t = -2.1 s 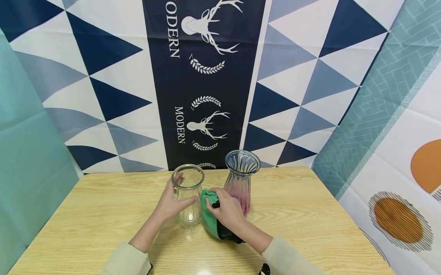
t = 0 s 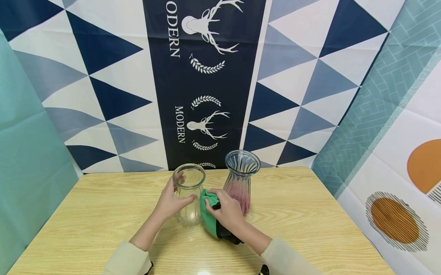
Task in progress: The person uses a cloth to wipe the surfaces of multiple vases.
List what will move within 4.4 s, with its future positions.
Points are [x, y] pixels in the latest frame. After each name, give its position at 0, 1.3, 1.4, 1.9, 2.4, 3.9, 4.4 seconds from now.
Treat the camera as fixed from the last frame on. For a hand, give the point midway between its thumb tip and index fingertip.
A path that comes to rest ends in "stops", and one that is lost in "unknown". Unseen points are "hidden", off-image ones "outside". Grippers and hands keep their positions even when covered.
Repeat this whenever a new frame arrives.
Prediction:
green and black cloth: [214, 216] [215, 215] [216, 216] [219, 216] [229, 214] [265, 205] [261, 205]
left hand: [196, 183] [195, 183] [195, 183] [191, 187] [190, 198] [238, 182] [243, 180]
right hand: [214, 197] [215, 194] [215, 196] [219, 196] [229, 193] [270, 181] [264, 182]

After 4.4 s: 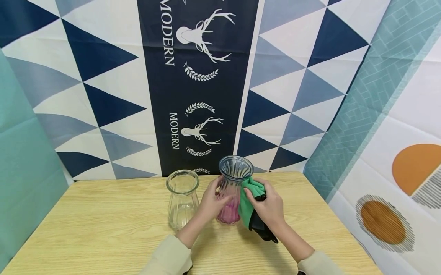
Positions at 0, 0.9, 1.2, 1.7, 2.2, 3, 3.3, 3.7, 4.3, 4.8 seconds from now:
green and black cloth: [254, 209] [255, 222] [256, 210] [255, 209] [255, 221] [256, 208] [256, 215] [256, 219] [258, 206] [256, 212]
right hand: [257, 186] [254, 201] [258, 189] [257, 188] [255, 201] [258, 188] [255, 197] [256, 199] [259, 185] [257, 193]

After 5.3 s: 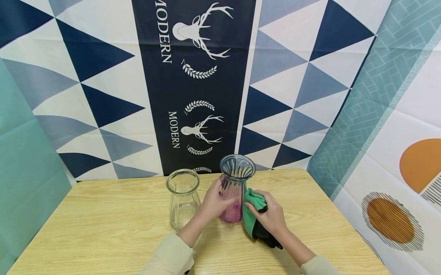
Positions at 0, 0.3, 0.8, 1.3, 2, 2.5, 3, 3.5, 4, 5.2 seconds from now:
green and black cloth: [257, 218] [258, 217] [260, 206] [258, 210] [259, 213] [260, 205] [260, 210] [262, 207] stops
right hand: [258, 199] [259, 198] [262, 186] [259, 191] [259, 195] [261, 186] [259, 194] [262, 190] stops

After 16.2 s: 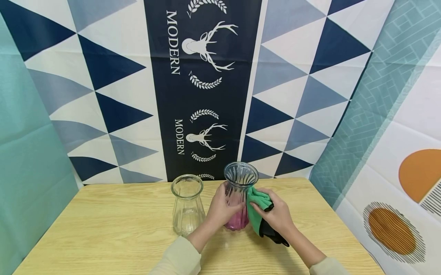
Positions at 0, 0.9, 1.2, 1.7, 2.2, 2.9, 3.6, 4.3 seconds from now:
green and black cloth: [262, 215] [262, 215] [262, 213] [264, 217] [265, 224] [264, 212] [264, 222] [263, 214]
right hand: [263, 199] [263, 198] [263, 195] [263, 201] [262, 209] [265, 195] [263, 206] [263, 197]

